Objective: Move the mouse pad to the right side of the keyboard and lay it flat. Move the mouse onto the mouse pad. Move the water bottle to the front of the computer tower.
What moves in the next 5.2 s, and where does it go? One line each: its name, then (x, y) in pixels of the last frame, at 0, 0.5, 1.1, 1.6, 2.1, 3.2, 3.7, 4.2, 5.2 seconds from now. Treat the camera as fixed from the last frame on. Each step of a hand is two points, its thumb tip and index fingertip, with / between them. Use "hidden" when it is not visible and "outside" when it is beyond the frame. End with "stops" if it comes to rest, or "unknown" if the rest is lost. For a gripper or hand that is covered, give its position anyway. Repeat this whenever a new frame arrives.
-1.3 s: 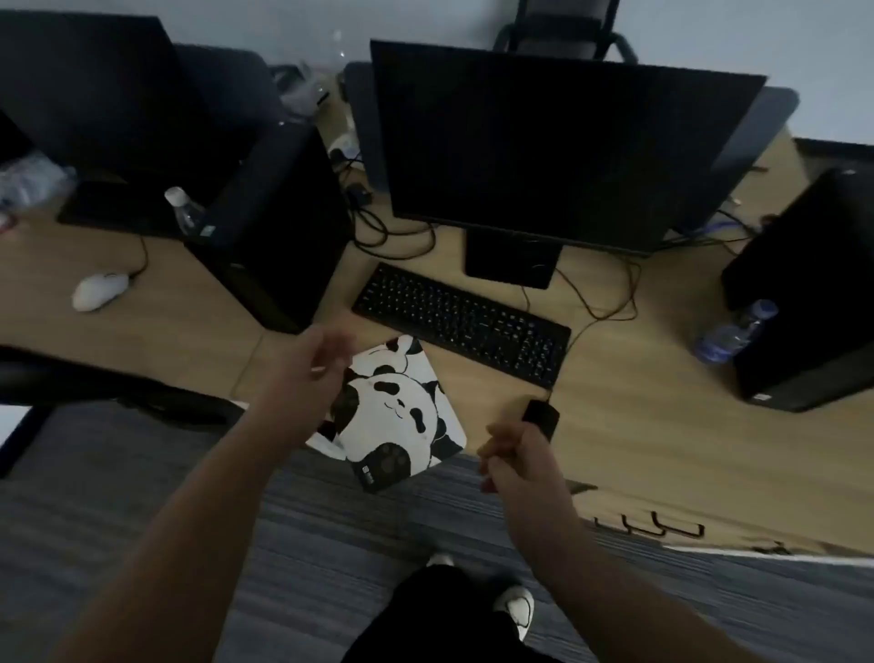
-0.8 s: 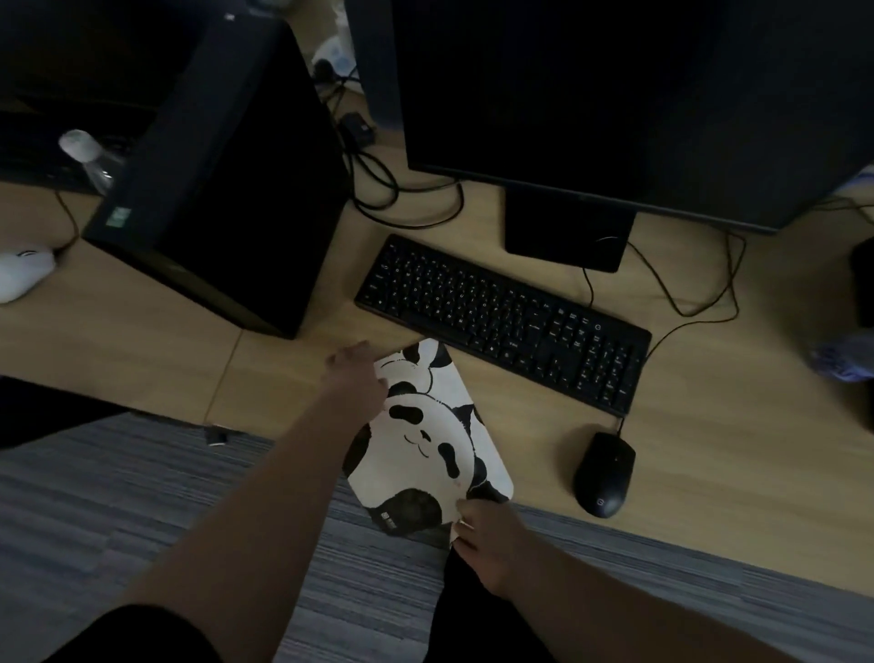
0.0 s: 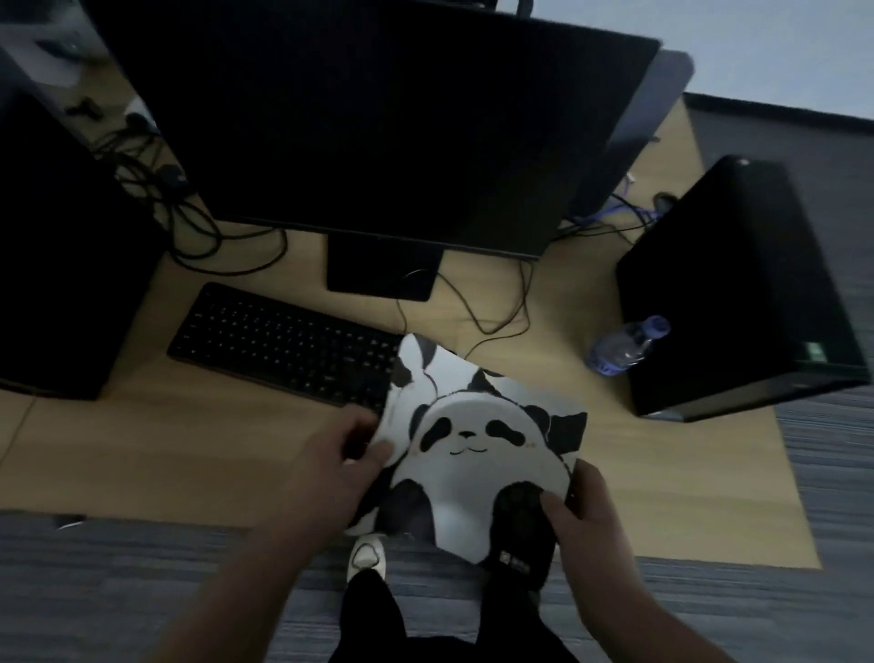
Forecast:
panda print mouse pad: (471, 458) (565, 438) (550, 436) (545, 438) (536, 437) stops
black wired mouse: (420, 479) (420, 479) (420, 479) (420, 479) hidden (440, 473) (470, 443) (575, 408) (606, 413)
clear water bottle with purple cap: (625, 347) (625, 347) (625, 347) (625, 347) (625, 347) (625, 347) (625, 347) (625, 347) (615, 331)
left hand: (388, 440)/(390, 436) (505, 431)/(508, 428) (483, 433)/(484, 438) (534, 390)/(515, 349) (518, 381)/(503, 348) (460, 489)/(437, 440) (492, 461)/(440, 419) (597, 414)/(543, 399) (648, 334)/(649, 312)
right hand: (544, 489)/(545, 464) (647, 447)/(629, 428) (632, 434)/(632, 411) (597, 402)/(619, 374) (602, 389)/(623, 371) (630, 485)/(614, 478) (575, 459)/(559, 443) (604, 433)/(580, 409) (647, 350)/(664, 314)

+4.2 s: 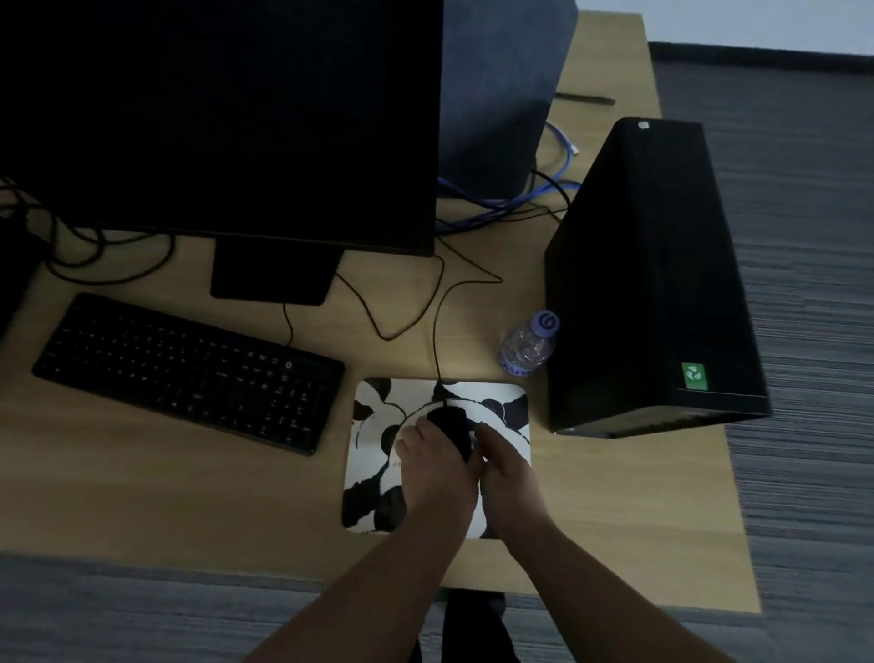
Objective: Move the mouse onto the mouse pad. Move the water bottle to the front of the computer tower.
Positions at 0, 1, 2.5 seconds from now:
black wired mouse: (449, 432) (466, 443) hidden
clear water bottle with purple cap: (527, 344) (522, 333) outside
left hand: (479, 438)/(423, 419) (528, 345)/(533, 317) outside
right hand: (485, 460)/(463, 431) (528, 363)/(554, 318) outside

